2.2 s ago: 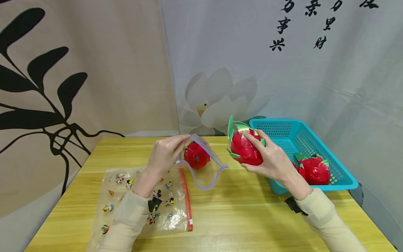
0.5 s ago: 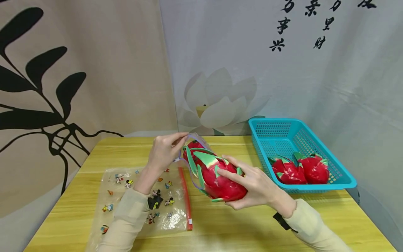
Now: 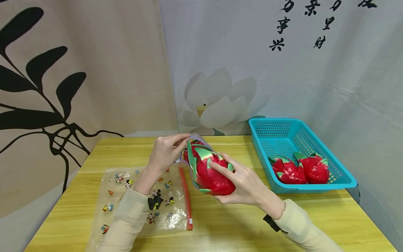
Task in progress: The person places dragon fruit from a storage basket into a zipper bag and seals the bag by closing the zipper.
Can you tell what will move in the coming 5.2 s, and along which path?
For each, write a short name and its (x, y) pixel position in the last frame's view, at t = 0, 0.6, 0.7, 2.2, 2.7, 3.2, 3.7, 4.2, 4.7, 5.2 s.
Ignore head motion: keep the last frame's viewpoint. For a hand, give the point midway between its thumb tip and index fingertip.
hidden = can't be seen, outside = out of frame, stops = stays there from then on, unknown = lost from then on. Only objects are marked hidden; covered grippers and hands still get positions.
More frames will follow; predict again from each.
red dragon fruit: (214, 173) (208, 165) (207, 166) (206, 162) (204, 163) (197, 162) (191, 157) (189, 157) (187, 154) (180, 157)
left hand: (186, 138) (186, 140) (186, 139) (184, 142) (186, 139) (187, 139) (185, 140) (183, 140) (182, 139) (176, 139)
right hand: (208, 181) (203, 171) (201, 171) (201, 165) (196, 171) (190, 173) (188, 165) (184, 162) (180, 158) (189, 161)

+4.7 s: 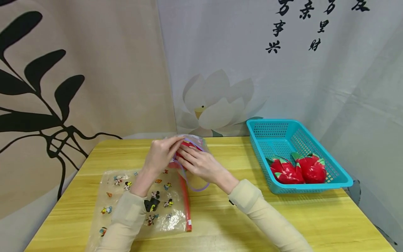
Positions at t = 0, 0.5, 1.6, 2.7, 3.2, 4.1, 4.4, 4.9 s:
clear patterned bag with purple zipper: (191, 158) (189, 159) (186, 160) (185, 163) (185, 161) (188, 147) (188, 140) (195, 143)
red dragon fruit: (185, 155) (179, 158) (176, 163) (178, 167) (182, 165) (178, 152) (176, 142) (182, 147)
red dragon fruit: (188, 153) (188, 153) (194, 153) (194, 153) (196, 153) (196, 145) (198, 138) (206, 142)
left hand: (180, 141) (175, 140) (169, 145) (158, 182) (166, 174) (157, 150) (151, 139) (152, 140)
right hand: (178, 160) (187, 162) (208, 157) (206, 153) (208, 148) (217, 131) (220, 121) (227, 121)

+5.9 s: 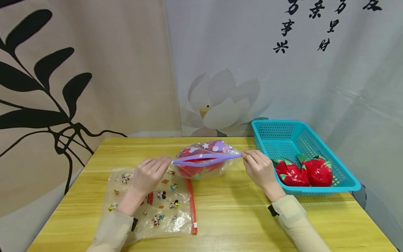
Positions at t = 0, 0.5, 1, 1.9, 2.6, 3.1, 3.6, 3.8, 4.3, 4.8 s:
clear patterned bag with purple zipper: (205, 158) (202, 166) (208, 170) (208, 171) (207, 169) stops
red dragon fruit: (191, 162) (192, 169) stops
left hand: (167, 160) (169, 173) (169, 179) (166, 181) (165, 181) (165, 180) (165, 181) (165, 181) (164, 181) (166, 184)
right hand: (239, 154) (222, 173) (171, 183) (169, 185) (193, 188) (211, 186) (226, 184) (231, 182) (244, 178) (243, 181)

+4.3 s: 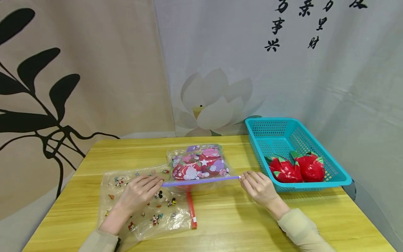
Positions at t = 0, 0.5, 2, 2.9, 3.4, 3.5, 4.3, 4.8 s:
clear patterned bag with purple zipper: (200, 165) (200, 167) (202, 174) (204, 171) (192, 160) (187, 157) (124, 156) (119, 156)
red dragon fruit: (186, 169) (187, 171) (194, 174) (196, 170) (183, 161) (177, 158) (115, 158) (111, 157)
red dragon fruit: (210, 158) (210, 159) (211, 159) (212, 159) (200, 147) (192, 145) (128, 145) (122, 146)
left hand: (158, 182) (159, 186) (198, 175) (196, 171) (182, 161) (176, 159) (116, 159) (109, 157)
right hand: (238, 176) (238, 179) (245, 139) stops

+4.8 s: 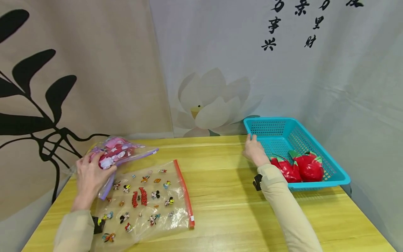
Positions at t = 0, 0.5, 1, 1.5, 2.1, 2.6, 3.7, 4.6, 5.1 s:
clear patterned bag with purple zipper: (116, 157) (114, 163) stops
clear cartoon bag with red zipper: (142, 202) (142, 202) (142, 202) (142, 202) (143, 201) (144, 200) (149, 192) (174, 169) (189, 160)
red dragon fruit: (108, 159) (103, 165) (101, 165) (104, 171) stops
left hand: (106, 159) (113, 163) (115, 161) (164, 170) (178, 179) (177, 177) (171, 164) (175, 146) (200, 151)

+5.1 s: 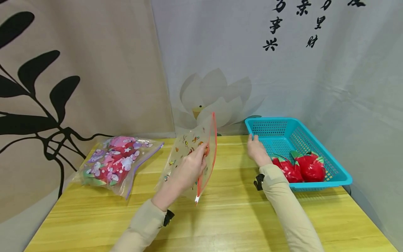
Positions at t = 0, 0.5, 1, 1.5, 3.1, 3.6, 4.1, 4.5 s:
left hand: (202, 150) (195, 166) (180, 162) (180, 160) (172, 155) (168, 146) (165, 143) (169, 146)
right hand: (247, 140) (248, 140) (241, 142) (214, 151) unknown

